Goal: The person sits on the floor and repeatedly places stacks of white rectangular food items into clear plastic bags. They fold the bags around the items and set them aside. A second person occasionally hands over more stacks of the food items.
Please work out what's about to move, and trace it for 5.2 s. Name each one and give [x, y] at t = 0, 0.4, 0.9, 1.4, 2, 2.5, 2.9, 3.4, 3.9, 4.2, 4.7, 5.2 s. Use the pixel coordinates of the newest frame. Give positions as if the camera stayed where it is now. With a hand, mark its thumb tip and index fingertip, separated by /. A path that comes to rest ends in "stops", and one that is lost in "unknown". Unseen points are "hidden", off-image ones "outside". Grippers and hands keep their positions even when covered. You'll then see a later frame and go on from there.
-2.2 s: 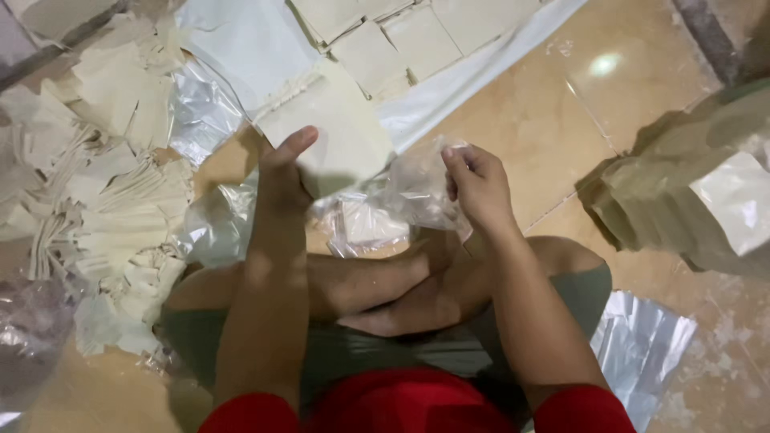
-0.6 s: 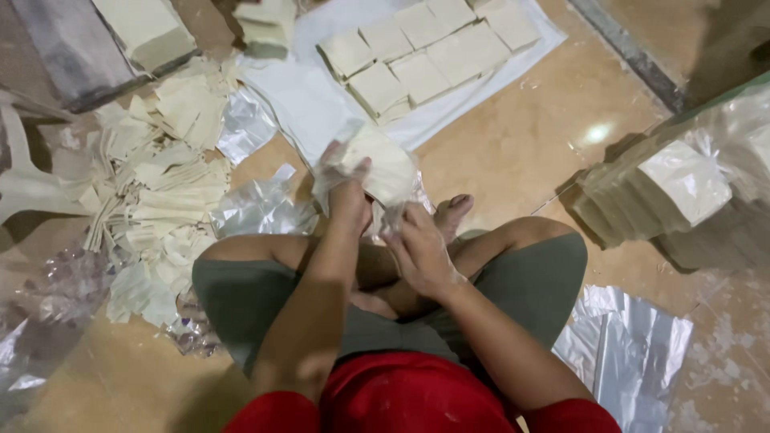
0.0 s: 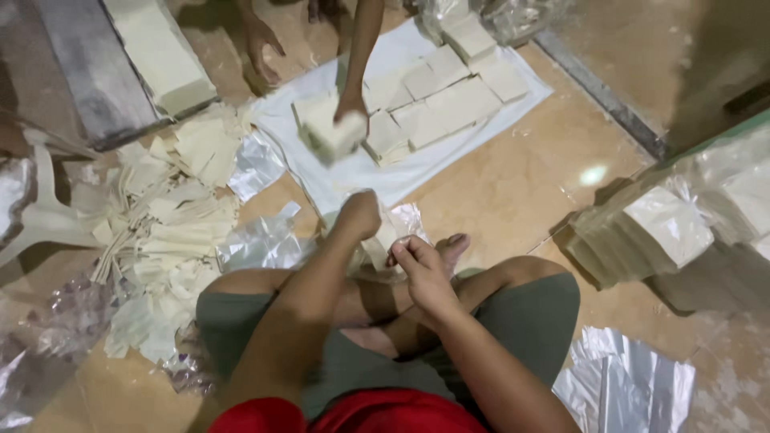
stack of white square wrappers: [380, 241] [377, 236] [374, 226] [385, 241] [372, 242] [376, 229] [373, 220] [376, 226] [373, 228] [378, 231] [376, 233] [383, 233]
clear plastic bag: [379, 245] [375, 240] [371, 232] [385, 235] [374, 237] [377, 225] [373, 219] [377, 224] [374, 226] [378, 228] [375, 229] [383, 229]
left hand: [374, 211]/[373, 201] [364, 204]/[373, 214] [371, 191]/[383, 189] [384, 224]/[383, 210] [378, 210]/[383, 224] [371, 224]/[370, 215] [383, 242]/[372, 197] [362, 246]/[370, 208] [366, 241]/[369, 207] [377, 234]/[375, 212] [389, 254]/[382, 215] [359, 219]/[356, 224]
right hand: [394, 243]/[387, 255] [398, 230]/[397, 245] [387, 227]/[397, 233] [380, 222]/[371, 199] [380, 228]/[381, 213] [411, 205]/[409, 195] [390, 219]/[387, 205] [397, 221]/[397, 217] [388, 224]/[387, 216] [388, 223]/[391, 219] [383, 227]/[385, 222] [413, 219]/[418, 217]

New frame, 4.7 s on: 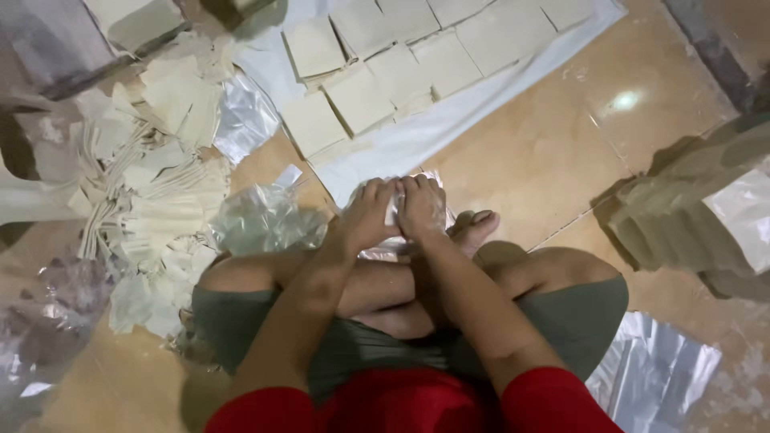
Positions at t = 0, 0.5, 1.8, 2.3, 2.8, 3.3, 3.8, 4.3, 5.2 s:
stack of white square wrappers: [392, 214] [402, 217] [392, 232] [392, 227] [390, 229] [377, 231] [375, 249] stops
clear plastic bag: [392, 210] [402, 214] [394, 228] [394, 225] [391, 229] [375, 231] [372, 250] stops
bunch of clear plastic bags: [265, 216] [265, 216] [265, 216] [265, 216] [265, 216] [277, 215] [300, 221] [330, 248] [403, 240]
left hand: [406, 228]/[398, 181] [372, 187]/[368, 191] [392, 197]/[392, 200] [392, 197]/[381, 194] [382, 241]/[366, 196] [289, 222]/[265, 190] [294, 199]/[290, 197] [364, 204]/[352, 189] [401, 235]/[417, 199]
right hand: [399, 193]/[401, 186] [435, 184]/[441, 181] [399, 183]/[393, 174] [414, 185]/[416, 187] [414, 196]/[424, 187] [375, 221]/[385, 187] [362, 214]/[375, 178] [385, 206]/[387, 204] [415, 224]/[428, 202]

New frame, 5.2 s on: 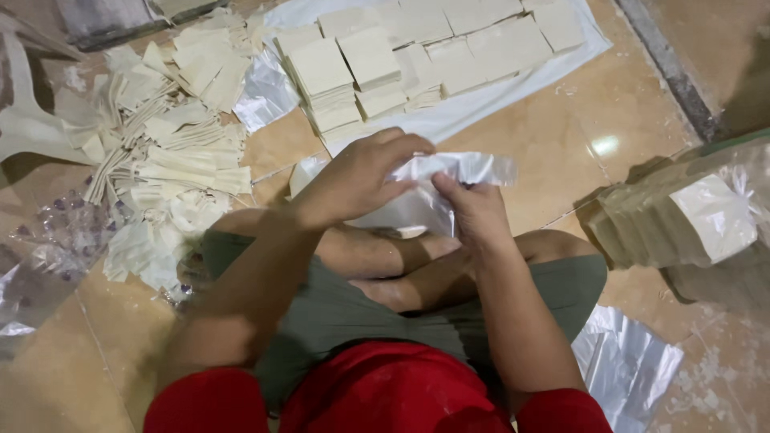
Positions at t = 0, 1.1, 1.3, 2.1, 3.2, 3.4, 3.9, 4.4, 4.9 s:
bunch of clear plastic bags: [415, 192] [420, 206] [424, 208] [439, 198] [422, 200] [376, 188] [320, 181] stops
clear plastic bag: hidden hidden hidden hidden [464, 212] [468, 192] [493, 163] [472, 180] [470, 175]
left hand: [416, 182]/[433, 149] [440, 212]/[441, 199] [427, 198]/[434, 197] [440, 203]/[444, 192] [430, 183]/[428, 184] [346, 161]/[350, 156] [290, 122]/[281, 120] [317, 78]/[293, 94] [326, 71]/[293, 79]
right hand: [425, 182]/[436, 171] [443, 180]/[439, 208] [422, 196]/[445, 218] [448, 185]/[445, 192] [462, 204]/[467, 164] [516, 175]/[513, 159] [511, 160]/[515, 173] [511, 177]/[498, 187] [496, 173]/[493, 175]

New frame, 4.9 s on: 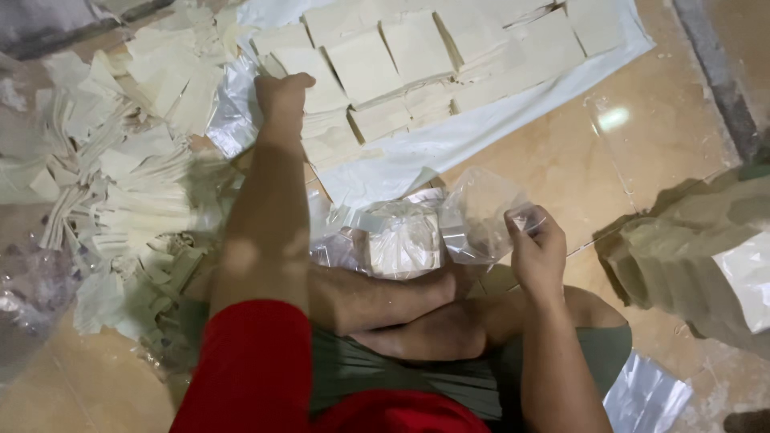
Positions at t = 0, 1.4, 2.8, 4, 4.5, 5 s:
clear plastic bag: [481, 216] [444, 287] [408, 269] [412, 267] [407, 260] [411, 240]
stack of white square wrappers: [310, 82] [455, 310] [415, 292] hidden [408, 283] [412, 255]
left hand: [311, 81]/[272, 85] [434, 296]/[438, 251] [377, 199]/[389, 182] [419, 263]/[427, 247] [425, 238]/[432, 241] [390, 249]/[391, 212]
right hand: [512, 218]/[508, 220] [483, 243]/[475, 251] [439, 307]/[434, 318] [420, 253]/[422, 221] [420, 250]/[427, 231] [474, 206]/[482, 197]

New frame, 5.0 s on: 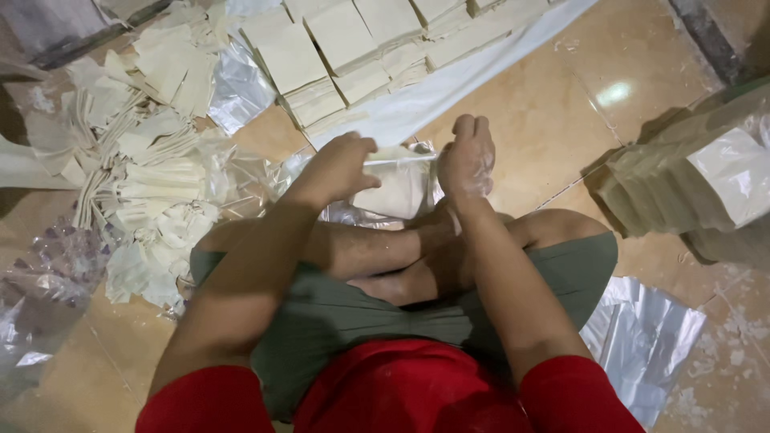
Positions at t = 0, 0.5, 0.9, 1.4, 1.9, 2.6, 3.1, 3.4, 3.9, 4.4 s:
bunch of clear plastic bags: [274, 180] [274, 180] [274, 180] [274, 180] [274, 180] [274, 180] [274, 180] [274, 180] [307, 197] [315, 199]
stack of white square wrappers: [395, 184] [388, 187] [395, 195] [399, 193] [398, 190] [400, 202] [396, 198] [395, 192] [388, 196] [388, 195]
left hand: [376, 184]/[374, 152] [406, 183]/[387, 154] [389, 163]/[378, 155] [378, 166]/[373, 162] [369, 154]/[371, 164] [388, 162]/[388, 159] [397, 152]/[395, 158] [397, 185]/[388, 160] [307, 190]/[306, 177] [310, 173]/[310, 178]
right hand: [454, 147]/[459, 134] [410, 149]/[410, 152] [413, 145]/[415, 158] [429, 145]/[427, 144] [417, 160]/[420, 158] [398, 157]/[387, 138] [400, 156]/[400, 159] [413, 159]/[417, 159] [384, 171]/[393, 156] [384, 169]/[395, 155]

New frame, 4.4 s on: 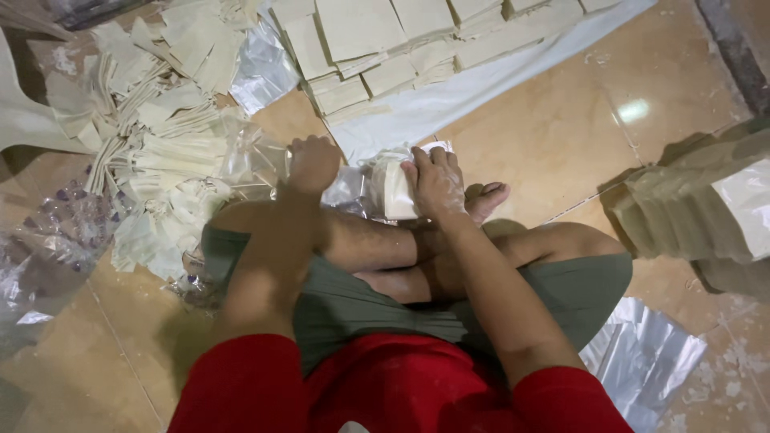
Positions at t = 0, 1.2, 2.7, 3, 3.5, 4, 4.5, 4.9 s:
bunch of clear plastic bags: [331, 186] [389, 167] [429, 198] [431, 214] [420, 190] [420, 180] [293, 157] [302, 174]
clear plastic bag: [404, 186] [415, 198] stops
stack of white square wrappers: [404, 190] [415, 202] stops
left hand: [327, 160]/[326, 165] [354, 138]/[349, 134] [412, 177]/[412, 182] [425, 194]/[425, 198] [383, 165]/[384, 165] [386, 164]/[389, 158] [266, 133]/[261, 132] [320, 69]/[305, 66]
right hand: [403, 164]/[414, 150] [470, 162]/[440, 151] [438, 188]/[459, 217] [428, 191]/[436, 197] [452, 189]/[473, 203] [453, 201]/[458, 179] [558, 166]/[558, 127] [534, 153]/[541, 162]

